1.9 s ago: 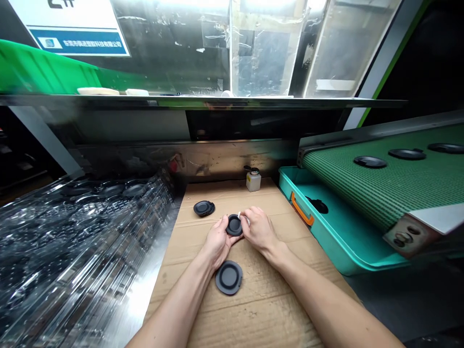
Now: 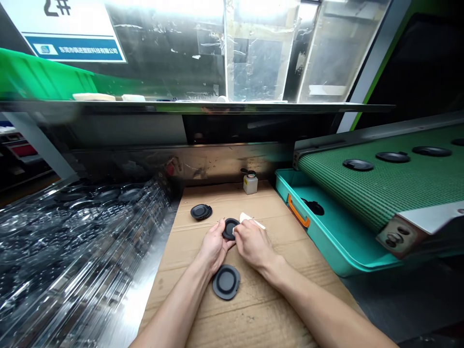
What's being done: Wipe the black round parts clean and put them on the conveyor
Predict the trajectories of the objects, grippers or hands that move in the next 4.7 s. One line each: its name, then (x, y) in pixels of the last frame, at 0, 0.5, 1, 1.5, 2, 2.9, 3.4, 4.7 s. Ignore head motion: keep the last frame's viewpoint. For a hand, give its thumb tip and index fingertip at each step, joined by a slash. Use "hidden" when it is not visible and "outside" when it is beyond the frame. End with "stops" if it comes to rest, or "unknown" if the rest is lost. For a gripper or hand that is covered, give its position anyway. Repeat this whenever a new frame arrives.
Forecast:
black round plastic part: (231, 229) (222, 225) (222, 224) (226, 226) (228, 226) (235, 229) (231, 222) (232, 226)
white cloth rag: (235, 230) (253, 224) (270, 252) stops
white half-round sponge pad: (250, 219) (250, 219) (246, 222) (234, 225) (231, 214) (238, 212) (228, 233) (242, 226)
left hand: (227, 221)/(230, 222) (214, 217)/(225, 218) (215, 218)/(227, 216) (222, 218)/(232, 216) (221, 219)/(230, 216) (230, 220)/(237, 221) (223, 218)/(231, 218) (230, 220)/(236, 220)
right hand: (236, 231)/(236, 234) (248, 221)/(247, 225) (245, 227)/(245, 220) (233, 227)/(233, 219) (231, 220)/(237, 211) (240, 215)/(239, 206) (233, 227)/(232, 216) (242, 222)/(237, 221)

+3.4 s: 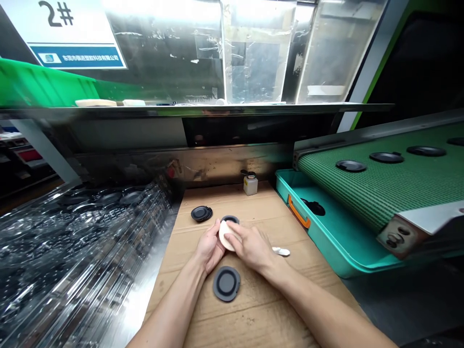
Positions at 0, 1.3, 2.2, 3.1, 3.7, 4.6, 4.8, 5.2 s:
white half-round sponge pad: (226, 235) (240, 227) (234, 217) (254, 217) stops
left hand: (223, 220)/(230, 219) (229, 221)/(235, 221) (223, 221)/(229, 219) (217, 220)/(228, 219) (236, 230)/(226, 211) (244, 235)/(213, 205) (244, 234)/(212, 206) (250, 242)/(215, 205)
right hand: (232, 228)/(231, 217) (241, 223)/(237, 222) (236, 220)/(236, 212) (257, 211)/(257, 210) (258, 212)/(259, 214) stops

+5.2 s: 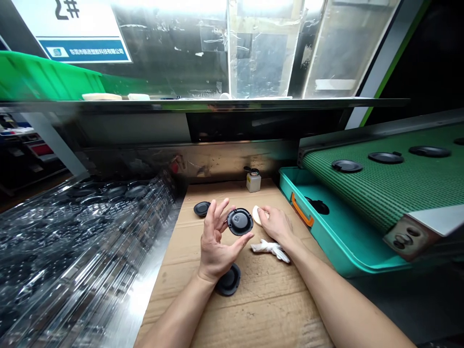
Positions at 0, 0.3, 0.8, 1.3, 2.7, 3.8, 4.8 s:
black round plastic part: (240, 221) (242, 223) (242, 221) (241, 223) (222, 232) (232, 267) (205, 252)
black round plastic part: (228, 279) (228, 279) (228, 279) (228, 279) (228, 279) (256, 278) hidden
left hand: (251, 237)/(217, 200) (254, 242)/(217, 200) (252, 240)/(213, 206) (253, 241)/(214, 205) (228, 223)/(226, 223) (233, 279)/(243, 247) (297, 184)/(289, 170)

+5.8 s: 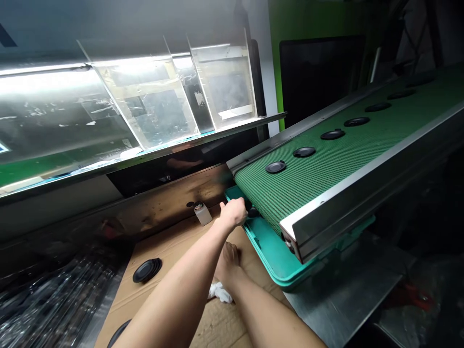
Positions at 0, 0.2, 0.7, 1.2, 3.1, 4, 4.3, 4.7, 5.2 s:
black round plastic part: (251, 212) (224, 207) (173, 278) (163, 285) (172, 284) (178, 279) (178, 280) (174, 282) (178, 280)
white half-round sponge pad: (204, 258) (203, 258) (203, 257) (176, 277) (178, 275) (188, 279) (186, 278) (179, 282) (182, 264)
left hand: (245, 210)/(246, 210) (223, 209)/(227, 214) (171, 274)/(176, 265) (155, 272)/(168, 273) (167, 273)/(178, 264) (171, 270)/(180, 264) stops

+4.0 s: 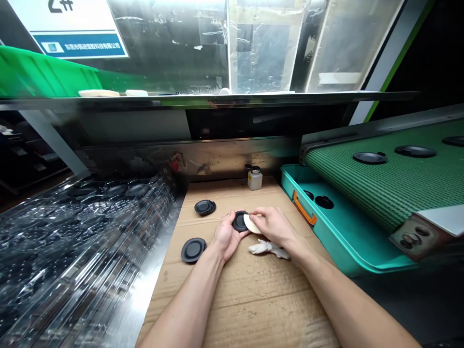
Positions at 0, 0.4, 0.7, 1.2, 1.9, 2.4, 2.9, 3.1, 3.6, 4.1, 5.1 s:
white half-round sponge pad: (252, 224) (249, 223) (242, 223) (243, 211) (253, 213) (250, 224) (252, 229) (247, 221) (248, 233) (254, 226) (255, 208)
right hand: (251, 220)/(246, 220) (250, 217)/(246, 218) (243, 217)/(241, 212) (245, 213)/(245, 204) (255, 207)/(251, 203) (252, 215)/(249, 216) (250, 220)/(247, 222) (252, 216)/(249, 216) (247, 222)/(243, 223) (254, 220)/(251, 220) (258, 204)/(258, 200)

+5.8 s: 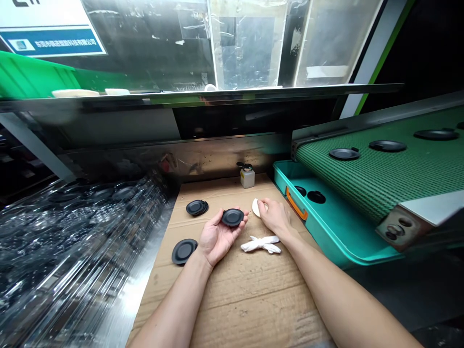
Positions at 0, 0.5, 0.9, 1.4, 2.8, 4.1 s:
black round plastic part: (233, 217) (242, 222) (242, 224) (229, 227) (231, 198) (231, 198)
black round part with tab: (196, 208) (196, 208) (196, 208) (196, 208) (193, 187) hidden
white half-round sponge pad: (256, 207) (257, 208) (257, 208) (234, 220) (255, 205) (276, 212)
left hand: (225, 210)/(239, 208) (253, 233)/(236, 203) (256, 233)/(236, 202) (223, 208)/(236, 215) (224, 194)/(216, 185) (264, 309)/(261, 274)
right hand: (260, 202)/(261, 204) (261, 203)/(262, 205) (261, 203)/(262, 205) (235, 216)/(231, 210) (262, 203)/(262, 207) outside

